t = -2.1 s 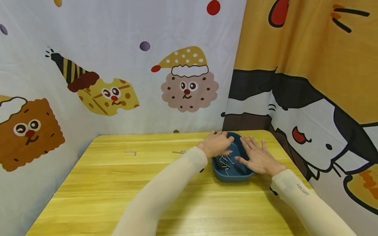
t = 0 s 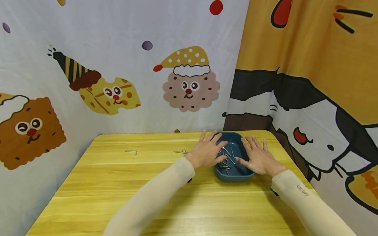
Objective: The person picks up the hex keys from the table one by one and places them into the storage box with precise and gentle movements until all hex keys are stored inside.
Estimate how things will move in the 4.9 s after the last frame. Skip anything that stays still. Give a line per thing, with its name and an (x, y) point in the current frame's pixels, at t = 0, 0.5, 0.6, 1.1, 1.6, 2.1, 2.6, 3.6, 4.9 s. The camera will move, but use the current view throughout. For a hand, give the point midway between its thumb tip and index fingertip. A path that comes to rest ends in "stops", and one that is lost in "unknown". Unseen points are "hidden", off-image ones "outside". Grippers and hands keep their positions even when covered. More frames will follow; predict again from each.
left hand: (228, 150) (212, 151) (206, 152) (192, 158) (182, 171) (178, 179) (179, 179) (179, 180) (186, 173)

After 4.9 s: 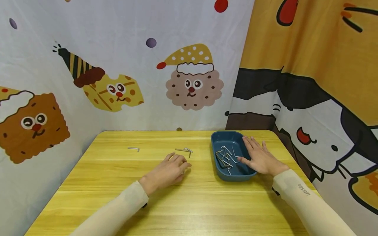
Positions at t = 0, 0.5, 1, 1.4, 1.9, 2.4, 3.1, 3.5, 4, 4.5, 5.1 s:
left hand: (188, 171) (193, 169) (200, 164) (209, 161) (217, 157) (225, 160) (229, 166) (229, 167) (224, 159) (202, 154) (187, 155)

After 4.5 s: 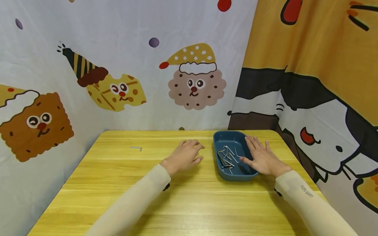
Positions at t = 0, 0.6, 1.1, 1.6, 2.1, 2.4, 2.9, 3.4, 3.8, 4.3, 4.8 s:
long metal hex key: (186, 150) (186, 150) (186, 150) (191, 153) (188, 157) (187, 159) (186, 159) (187, 161) (187, 162) (189, 162) (192, 159)
left hand: (205, 153) (190, 154) (188, 156) (192, 158) (195, 163) (191, 163) (190, 162) (189, 163) (189, 163) (190, 163) (194, 159)

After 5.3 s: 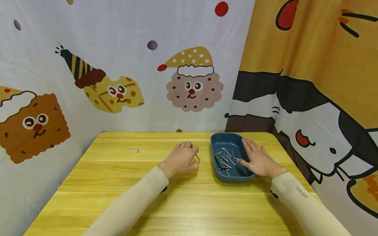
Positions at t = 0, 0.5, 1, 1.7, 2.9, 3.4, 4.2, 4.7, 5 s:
long metal hex key: (197, 157) (210, 155) (227, 160) hidden (235, 169) stops
left hand: (199, 157) (213, 156) (228, 161) (240, 164) (226, 154) (206, 146) (191, 152) stops

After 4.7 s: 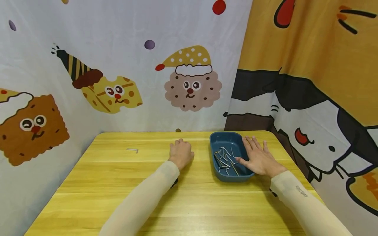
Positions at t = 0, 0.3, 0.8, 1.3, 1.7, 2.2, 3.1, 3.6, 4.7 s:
left hand: (190, 152) (189, 151) (189, 151) (189, 152) (189, 151) (194, 149) (205, 145) (209, 143) (218, 142)

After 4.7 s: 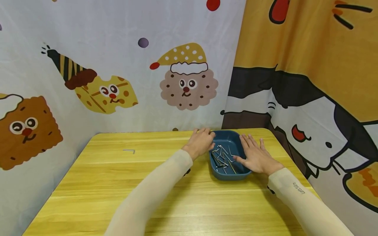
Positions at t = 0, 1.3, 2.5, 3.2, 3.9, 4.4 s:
left hand: (215, 140) (179, 140) (131, 150) (135, 153) stops

